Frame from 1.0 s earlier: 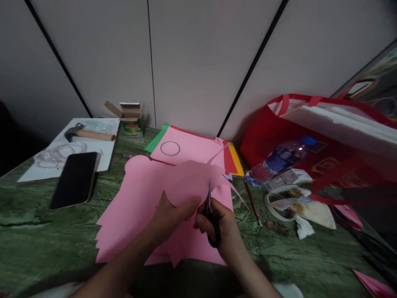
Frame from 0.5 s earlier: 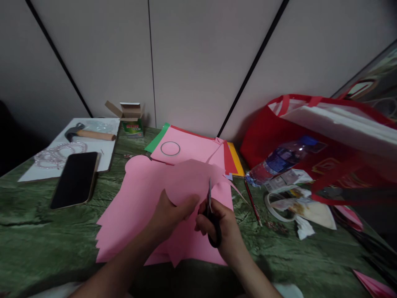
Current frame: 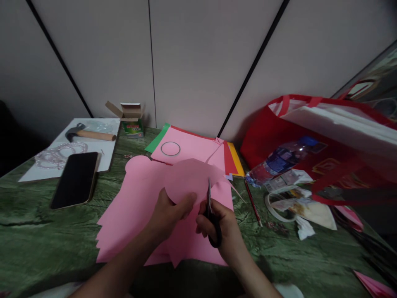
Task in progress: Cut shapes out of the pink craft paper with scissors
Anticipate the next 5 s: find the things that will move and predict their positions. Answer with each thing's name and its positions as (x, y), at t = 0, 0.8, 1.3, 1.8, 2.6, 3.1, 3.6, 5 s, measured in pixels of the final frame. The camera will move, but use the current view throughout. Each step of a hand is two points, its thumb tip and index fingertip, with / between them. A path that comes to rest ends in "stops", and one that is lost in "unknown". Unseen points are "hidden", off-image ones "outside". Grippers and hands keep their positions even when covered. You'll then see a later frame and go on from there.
left hand: (192, 196)/(185, 209) (194, 190)/(186, 209) (196, 197)/(189, 202) (199, 197)/(189, 190) (198, 199)/(186, 192) unknown

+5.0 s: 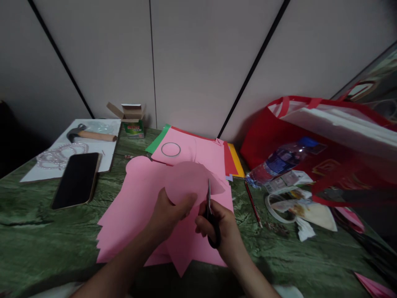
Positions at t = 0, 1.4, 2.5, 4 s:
left hand: (193, 196)/(185, 207) (198, 198)/(191, 195) (199, 200)/(199, 196) (196, 199)/(197, 208)

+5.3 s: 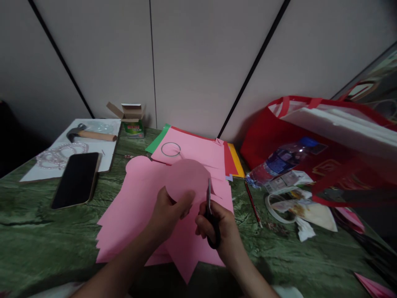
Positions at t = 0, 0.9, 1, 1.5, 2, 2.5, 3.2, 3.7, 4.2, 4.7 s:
left hand: (193, 191)/(183, 209) (200, 203)/(201, 205) (200, 203)/(201, 206) (200, 204)/(201, 204) (200, 202)/(199, 213) (199, 203)/(197, 216) (197, 200)/(190, 217) (195, 198)/(186, 217) (194, 193)/(184, 216) (198, 200)/(192, 217)
right hand: (192, 216)/(201, 219) (187, 224)/(199, 216) (187, 224)/(199, 217) (188, 224)/(200, 217) (189, 222)/(198, 218) (191, 219)/(199, 219) stops

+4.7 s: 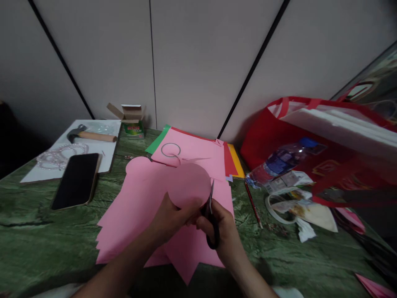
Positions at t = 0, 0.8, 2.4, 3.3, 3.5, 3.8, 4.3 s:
black-handled scissors: (210, 211) (211, 212) (221, 198) (237, 195) (265, 198) (286, 196) (304, 198)
round pink paper cutout: (189, 185) (189, 185) (137, 170) stops
pink paper sheet with curved cutouts: (188, 233) (188, 233) (188, 233) (196, 214) (208, 197) (222, 185) (230, 181)
left hand: (198, 201)/(192, 217) (196, 201)/(190, 219) (176, 177)/(174, 176) (178, 179)/(177, 181) (187, 185)/(182, 192) (203, 205)/(196, 186) (204, 198)/(204, 183)
right hand: (192, 218)/(198, 215) (195, 218)/(200, 217) (213, 200)/(218, 194) (226, 189)/(233, 188) (249, 185)/(265, 189) (262, 185)/(281, 188) (278, 188)/(295, 185)

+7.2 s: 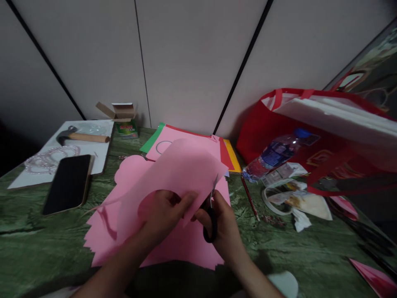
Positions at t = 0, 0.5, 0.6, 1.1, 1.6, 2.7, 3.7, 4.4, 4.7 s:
left hand: (195, 195)/(180, 217) (198, 197)/(182, 218) (197, 198)/(182, 218) (198, 196)/(182, 217) (198, 197)/(181, 219) (200, 198)/(189, 220) (200, 199)/(185, 220) (196, 197)/(176, 214) (199, 198)/(176, 215)
right hand: (193, 207)/(200, 203) (195, 204)/(198, 199) (195, 204)/(200, 203) (196, 203)/(200, 205) (197, 202)/(201, 207) (199, 201)/(201, 209) (200, 202)/(203, 212) (197, 204)/(201, 201) (199, 202)/(202, 197)

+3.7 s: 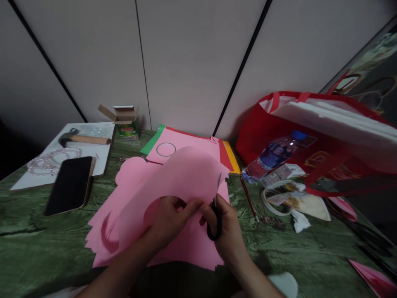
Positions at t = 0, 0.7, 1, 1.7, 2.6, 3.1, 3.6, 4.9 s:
left hand: (200, 199)/(185, 220) (196, 198)/(176, 215) (199, 199)/(176, 215) (198, 200)/(178, 217) (198, 199)/(176, 216) (196, 198)/(177, 216) (194, 196)/(176, 211) unknown
right hand: (199, 202)/(203, 212) (197, 204)/(201, 201) (199, 202)/(202, 197) (200, 203)/(204, 201) (201, 203)/(204, 205) (201, 202)/(204, 208) stops

